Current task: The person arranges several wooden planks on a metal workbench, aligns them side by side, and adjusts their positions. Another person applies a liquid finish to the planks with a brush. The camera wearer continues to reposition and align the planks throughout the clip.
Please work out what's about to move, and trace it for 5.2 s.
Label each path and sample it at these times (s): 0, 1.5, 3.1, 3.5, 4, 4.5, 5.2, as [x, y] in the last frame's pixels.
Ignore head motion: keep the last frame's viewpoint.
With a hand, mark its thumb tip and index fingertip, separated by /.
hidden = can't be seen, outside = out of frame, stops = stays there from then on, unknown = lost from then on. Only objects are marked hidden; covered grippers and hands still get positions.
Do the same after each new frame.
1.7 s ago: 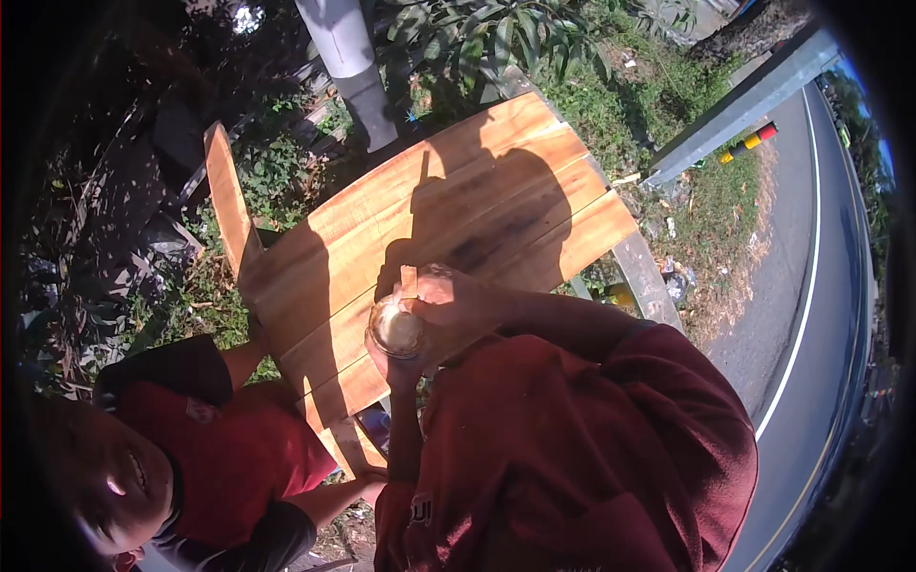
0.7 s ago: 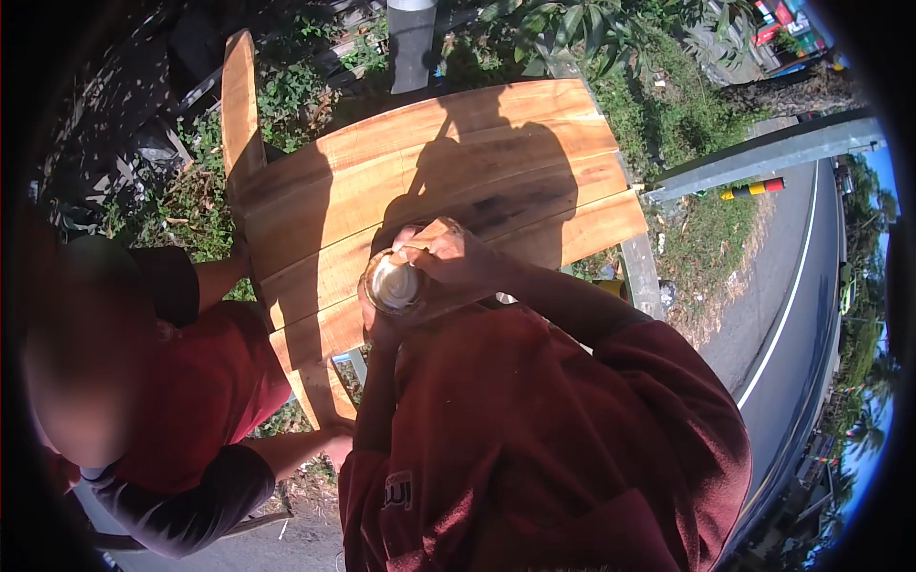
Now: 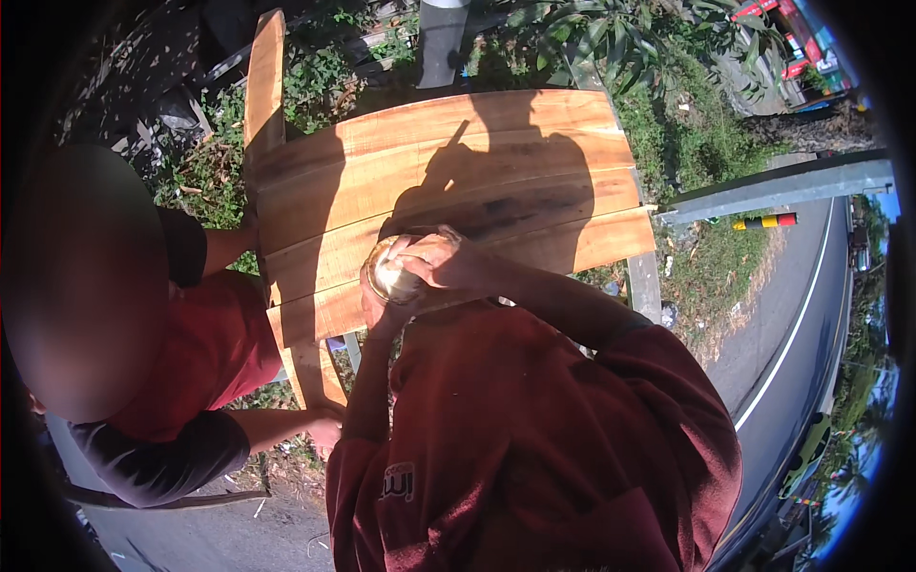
open tin can: [396, 272] [396, 272] [410, 256] stops
thin wooden stirring stick: [426, 243] [445, 258] [478, 278] [489, 283] [464, 284] [455, 274] [459, 241]
left hand: [428, 295]/[371, 259] [421, 292]/[388, 262] [388, 314]/[335, 308] [406, 335]/[402, 325] [415, 326]/[405, 323] [424, 306]/[365, 291] [435, 287]/[358, 264]
right hand: [413, 265]/[408, 260] [424, 266]/[410, 260] [457, 276]/[438, 266] [463, 280]/[443, 271] [446, 279]/[433, 272] [442, 292]/[430, 273] [444, 249]/[435, 244]

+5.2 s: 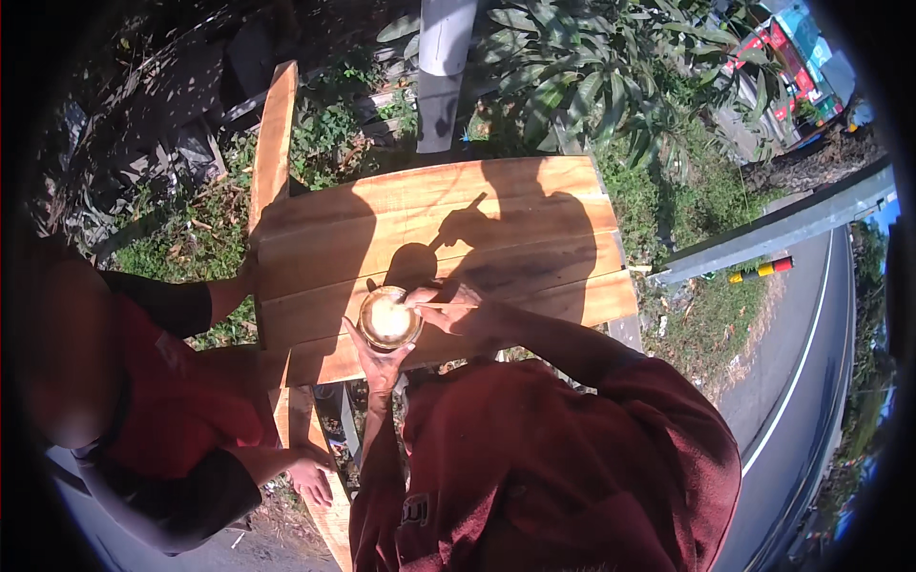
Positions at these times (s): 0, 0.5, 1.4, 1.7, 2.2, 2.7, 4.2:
open tin can: [389, 319] [390, 298] [391, 298] [394, 299] [397, 304] [381, 310] [417, 291]
thin wooden stirring stick: [437, 305] [443, 291] [459, 309] [452, 273] [440, 280] [391, 297] [431, 278]
left hand: [416, 346]/[347, 319] [421, 320]/[352, 292] [419, 322]/[361, 281] [397, 308]/[376, 278] [360, 299]/[395, 287] [382, 324]/[347, 294] [437, 317]/[380, 268]
right hand: [422, 312]/[415, 307] [457, 307]/[440, 301] [438, 314]/[420, 309] [449, 282]/[438, 275] [423, 288]/[417, 290] [386, 322]/[395, 322] [419, 287]/[419, 273]

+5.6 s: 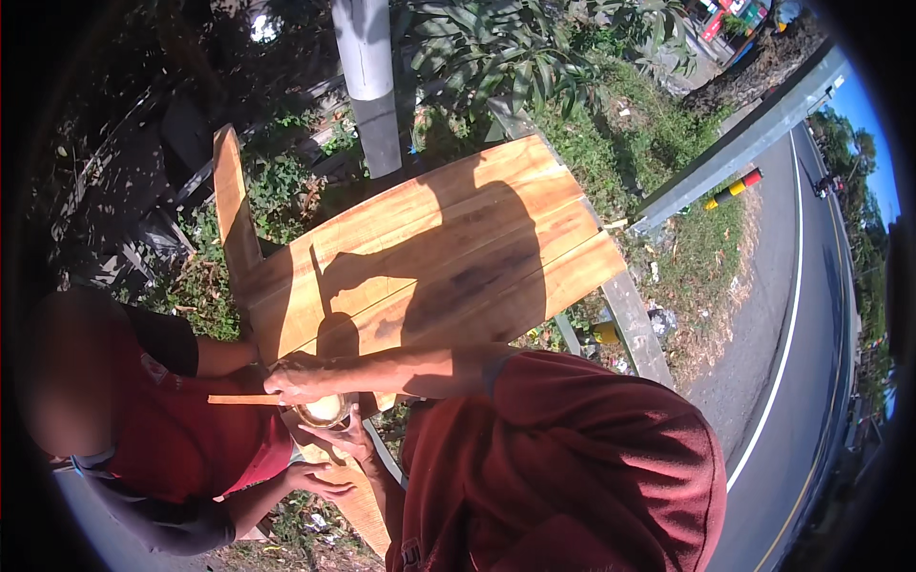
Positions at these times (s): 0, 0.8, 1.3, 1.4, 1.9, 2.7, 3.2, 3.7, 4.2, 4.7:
open tin can: [325, 408] [335, 388] stops
thin wooden stirring stick: [246, 399] [279, 396] stops
left hand: [352, 406]/[300, 424] [366, 445]/[349, 442] [432, 403]/[423, 388] [449, 384]/[440, 369] [566, 361]/[568, 343] [668, 472]/[672, 462] [676, 446]/[679, 437] [708, 417]/[705, 410] [694, 374]/[687, 371] [697, 405]/[688, 407]
right hand: [288, 400]/[288, 391] [299, 409]/[277, 392] [514, 298]/[509, 294] [537, 315]/[533, 312] [612, 456]/[609, 452] [616, 557]/[616, 556] [655, 540]/[652, 537] [709, 449]/[708, 447] [710, 344]/[707, 342] [695, 260]/[690, 256]

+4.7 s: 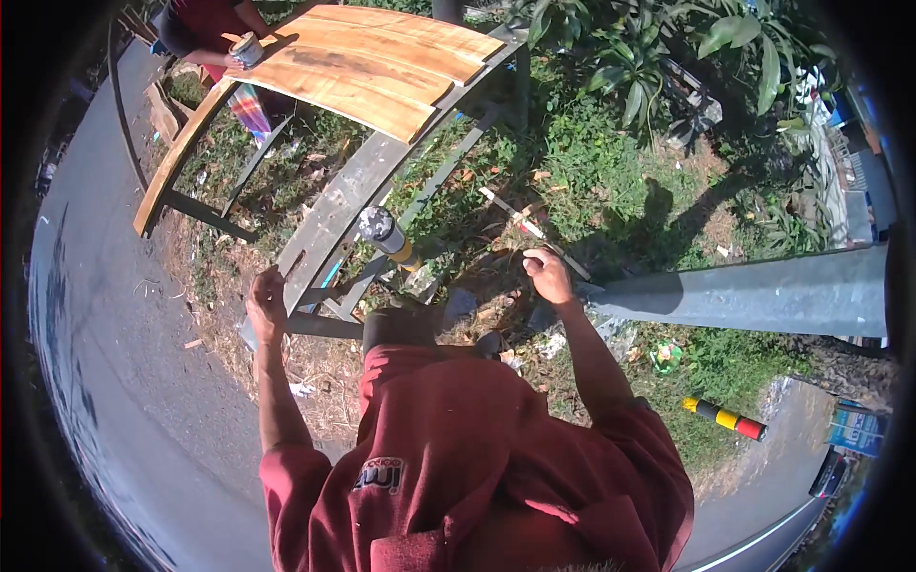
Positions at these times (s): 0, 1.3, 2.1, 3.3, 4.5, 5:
weathered gray wooden beam: hidden [394, 215] [374, 205] [327, 208] [474, 28] [483, 39]
left hand: [275, 278]/[274, 269] [342, 288]/[337, 278] [325, 272]/[326, 267] [329, 194]/[335, 185] [311, 217]/[311, 234] [312, 189]/[307, 209]
right hand: [526, 264]/[527, 255] [354, 185]/[356, 186] [356, 193]/[353, 185] [359, 140]/[352, 154] [489, 65]/[489, 67] [455, 34]/[471, 39]

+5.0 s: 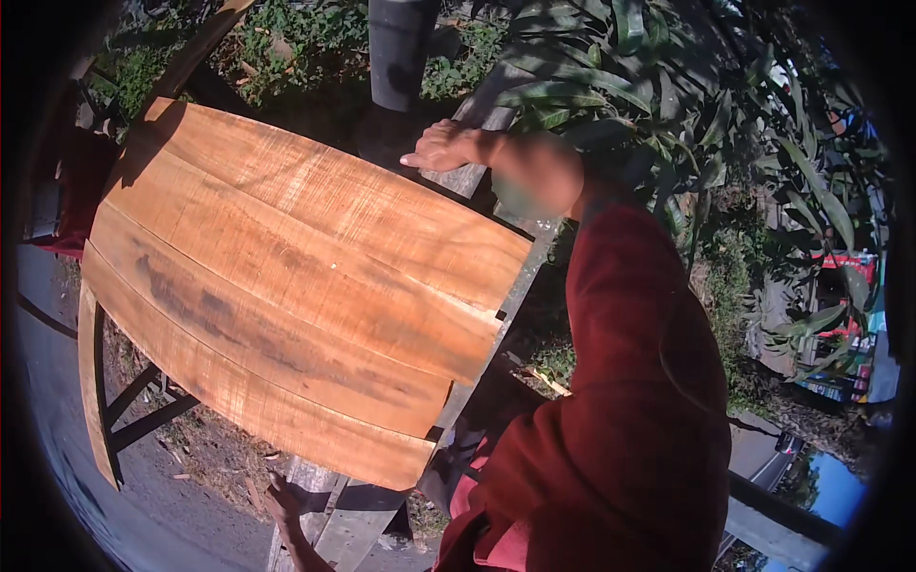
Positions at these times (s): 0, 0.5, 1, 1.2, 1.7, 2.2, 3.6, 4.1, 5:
long orange wooden plank: [236, 398] [236, 398] [236, 398] [236, 398] [236, 398] [236, 398] [157, 349] [134, 298] [125, 267]
wooden plank with dark stain: [258, 340] [258, 340] [258, 340] [258, 340] [258, 340] [258, 340] [181, 287] [149, 248] [157, 234]
plain orange wooden plank: [298, 269] [298, 269] [298, 269] [298, 269] [298, 269] [298, 269] [173, 212] [169, 181] [167, 181]
orange wooden plank with saw marks: [336, 197] [336, 197] [336, 197] [336, 197] [336, 197] [336, 197] [251, 162] [245, 161] [236, 213]
weathered gray wooden beam: [458, 164] [469, 168] [375, 370] [378, 384] stops
left hand: [283, 474]/[284, 481] [277, 473]/[280, 479] [282, 481]/[290, 484] [284, 478]/[297, 486] [291, 481]/[292, 479] [336, 440]/[289, 424] [149, 300]/[154, 304] [88, 254]/[82, 256] [107, 298]/[94, 278]
right hand: [407, 164]/[435, 163] [415, 163]/[443, 164] [414, 140]/[438, 157] [441, 157]/[450, 156] [402, 199]/[409, 180] [412, 302]/[373, 257] [166, 180]/[170, 149] [139, 122]/[143, 113] [108, 165]/[107, 163]

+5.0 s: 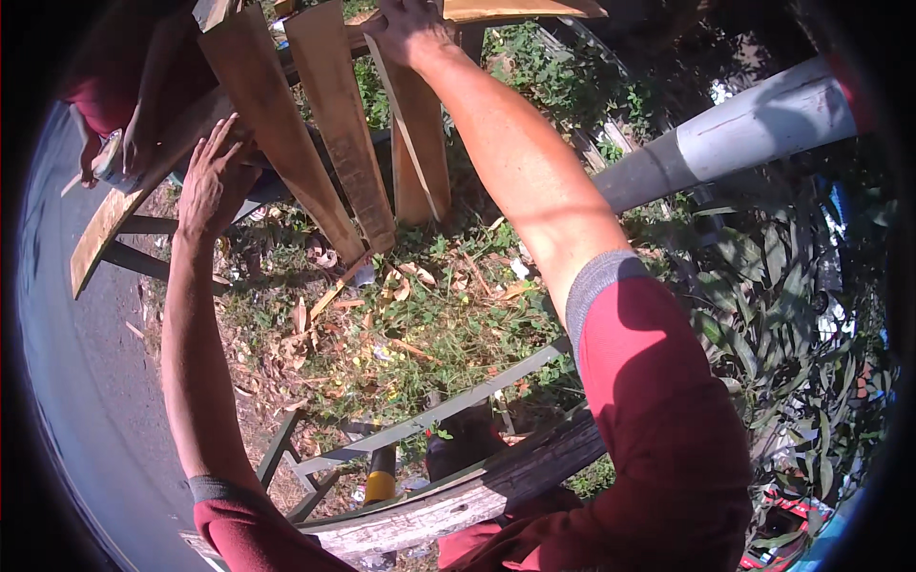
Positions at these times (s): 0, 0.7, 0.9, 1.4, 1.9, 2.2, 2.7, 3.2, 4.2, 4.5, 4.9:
plain orange wooden plank: [409, 114] [434, 116] stops
weathered gray wooden beam: [479, 493] [479, 493] [479, 493] [534, 477] [478, 461] [443, 492] [425, 478] [446, 471] [467, 445] [474, 440] [474, 440]
gray-green sawhorse: [451, 408] [451, 408] [472, 440] [466, 414] [433, 390] [407, 411] [418, 404] stops
left hand: [247, 169]/[248, 130] [390, 493]/[387, 495] [403, 489]/[402, 484] [386, 483]/[360, 488] [366, 452]/[352, 452] [319, 487]/[312, 477] [316, 503]/[322, 487] [327, 517]/[343, 498] [362, 459]/[329, 454] [413, 435]/[393, 428] [430, 442]/[414, 450]
right hand: [373, 28]/[367, 23] [489, 382]/[504, 372] [523, 431]/[541, 421] [548, 443]/[528, 440] [509, 421]/[502, 387] [513, 410]/[502, 378] [521, 408]/[512, 378] [522, 408]/[518, 379] [519, 370]/[492, 336] [510, 190]/[487, 135] [247, 52]/outside

